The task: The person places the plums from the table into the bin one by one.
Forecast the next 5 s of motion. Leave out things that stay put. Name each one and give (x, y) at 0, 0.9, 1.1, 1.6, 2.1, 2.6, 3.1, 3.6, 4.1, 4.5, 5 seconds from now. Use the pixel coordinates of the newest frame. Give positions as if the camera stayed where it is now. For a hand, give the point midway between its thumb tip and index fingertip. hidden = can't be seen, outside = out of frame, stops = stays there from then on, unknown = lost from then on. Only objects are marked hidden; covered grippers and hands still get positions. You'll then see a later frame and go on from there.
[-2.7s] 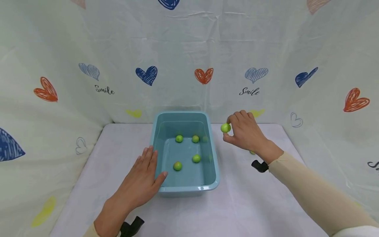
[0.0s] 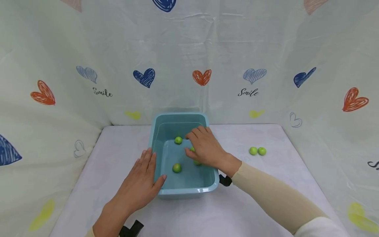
small green plum: (262, 151) (262, 151) (262, 151) (262, 151) (262, 150) (263, 149) (261, 147) (251, 143) (233, 137) (216, 130) (193, 132)
right hand: (185, 144) (255, 141) (264, 144) (266, 151) (263, 152) (265, 152) (263, 150) (253, 145) (235, 139) (217, 132) (194, 134)

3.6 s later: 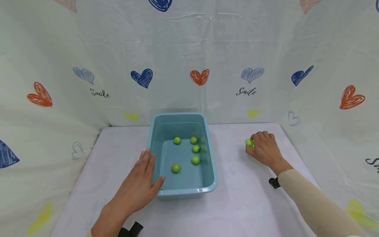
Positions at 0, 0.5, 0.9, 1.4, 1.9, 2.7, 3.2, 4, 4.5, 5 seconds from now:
small green plum: (249, 142) (232, 136) (215, 130) (191, 132) (179, 143) (176, 149) (176, 149) (182, 143) (185, 140) (185, 140)
right hand: (251, 144) (233, 138) (216, 131) (192, 134) (179, 145) (175, 149) (175, 150) (175, 148) (212, 127) (250, 139)

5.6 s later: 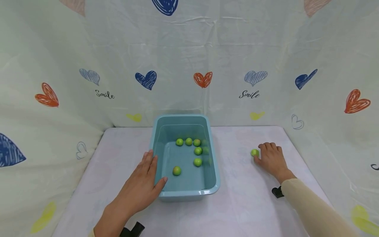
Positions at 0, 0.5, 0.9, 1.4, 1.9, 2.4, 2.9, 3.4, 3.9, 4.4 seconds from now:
small green plum: (255, 153) (254, 153) (255, 149) (251, 144) (232, 125) (191, 139) (180, 153) (178, 161) (201, 171) (201, 171)
right hand: (259, 153) (257, 154) (257, 151) (253, 145) (233, 127) (192, 140) (179, 154) stops

